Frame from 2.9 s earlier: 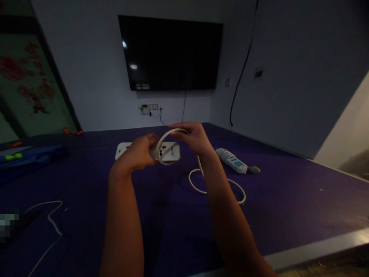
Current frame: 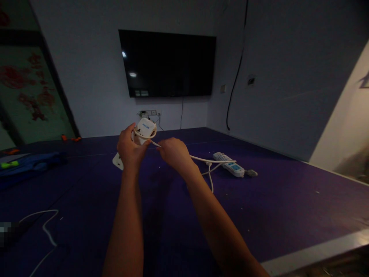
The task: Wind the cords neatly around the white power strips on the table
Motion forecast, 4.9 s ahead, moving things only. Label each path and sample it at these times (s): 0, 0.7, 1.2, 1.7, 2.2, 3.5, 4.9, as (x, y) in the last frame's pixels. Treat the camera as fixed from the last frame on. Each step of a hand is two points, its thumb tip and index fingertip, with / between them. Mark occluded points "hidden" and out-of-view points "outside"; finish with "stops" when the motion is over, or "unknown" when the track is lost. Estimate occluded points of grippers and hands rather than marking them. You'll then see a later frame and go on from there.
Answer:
white Philips power strip with cord: (137, 142) (141, 144) (148, 144) (150, 141) (133, 138) (170, 155) (175, 154)
left hand: (150, 141)/(135, 124) (156, 144)/(147, 123) (162, 147)/(163, 126) (152, 148)/(149, 130) (141, 145)/(128, 132) (165, 160)/(173, 147) (173, 167)/(176, 144)
right hand: (158, 148)/(160, 150) (162, 151)/(160, 148) (169, 156)/(170, 155) (169, 152)/(169, 151) (170, 146)/(168, 147) (178, 147)/(180, 141) (180, 137)/(178, 142)

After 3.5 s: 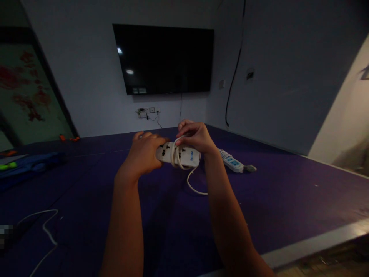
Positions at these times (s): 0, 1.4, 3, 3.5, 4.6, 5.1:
white Philips power strip with cord: (167, 152) (172, 152) (127, 125) (128, 148) (169, 162) (171, 155)
left hand: (163, 158)/(170, 144) (170, 164)/(173, 141) (136, 134)/(117, 125) (132, 157)/(126, 149) (163, 170)/(171, 152) (169, 170)/(172, 145)
right hand: (175, 144)/(178, 138) (177, 134)/(175, 140) (152, 141)/(151, 145) (150, 151)/(152, 151) (174, 148)/(176, 145) (175, 136)/(174, 139)

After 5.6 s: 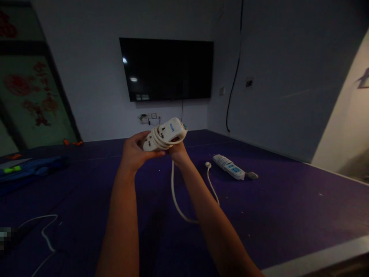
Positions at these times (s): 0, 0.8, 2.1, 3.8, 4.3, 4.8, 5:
white Philips power strip with cord: (160, 138) (133, 131) (173, 153) (163, 132) (134, 131) (122, 133) (127, 136)
left hand: (166, 154)/(156, 134) (144, 140)/(125, 132) (168, 157)/(177, 147) (170, 150)/(159, 126) (145, 138)/(128, 128) (134, 139)/(114, 134) unknown
right hand: (157, 138)/(158, 137) (154, 145)/(150, 150) (182, 135)/(181, 139) (166, 139)/(162, 142) (154, 148)/(156, 151) (154, 151)/(154, 151) (156, 149)/(156, 151)

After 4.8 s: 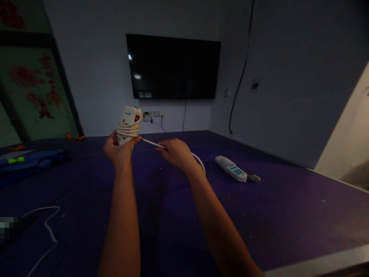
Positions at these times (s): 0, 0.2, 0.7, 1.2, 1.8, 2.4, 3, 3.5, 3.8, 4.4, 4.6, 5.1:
white Philips power strip with cord: (127, 129) (133, 132) (151, 144) (164, 157) (176, 164) (184, 170) (173, 137) (147, 127) (151, 126) (157, 123) (160, 124) (169, 123)
right hand: (158, 149)/(158, 149) (161, 147)/(160, 149) (168, 150)/(167, 152) (168, 153)/(166, 152) (176, 156)/(176, 147) (176, 151)/(171, 139) (173, 141)/(171, 149) (163, 140)/(160, 146) (162, 137)/(160, 146) (157, 135)/(166, 150) (161, 133)/(170, 150) (177, 125)/(175, 139)

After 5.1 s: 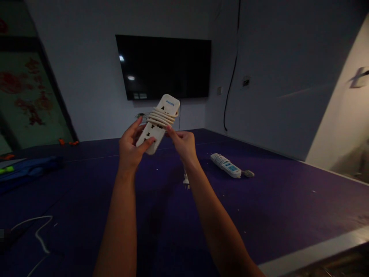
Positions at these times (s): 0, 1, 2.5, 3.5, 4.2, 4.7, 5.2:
white Philips power strip with cord: (159, 124) (145, 118) (169, 123) (159, 121) (163, 127) (161, 133) (165, 131)
left hand: (156, 137)/(143, 118) (149, 137)/(140, 128) (151, 127)/(156, 131) (155, 138)/(144, 134) (151, 142)/(149, 135) (149, 148)/(150, 140) (152, 146)/(155, 136)
right hand: (167, 126)/(166, 140) (168, 124)/(161, 139) (173, 121)/(176, 138) (166, 126)/(161, 139) (168, 124)/(159, 142) (164, 130)/(166, 148) (165, 131)/(168, 135)

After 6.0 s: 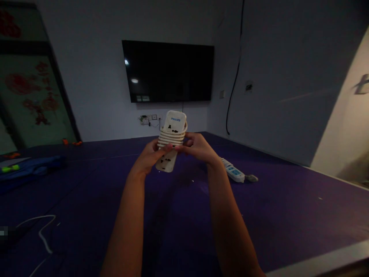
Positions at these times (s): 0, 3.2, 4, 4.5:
white Philips power strip with cord: (171, 141) hidden hidden (217, 166)
left hand: (173, 144)/(173, 140) (174, 141)/(175, 146) (178, 146)/(178, 150) (177, 146)/(177, 150)

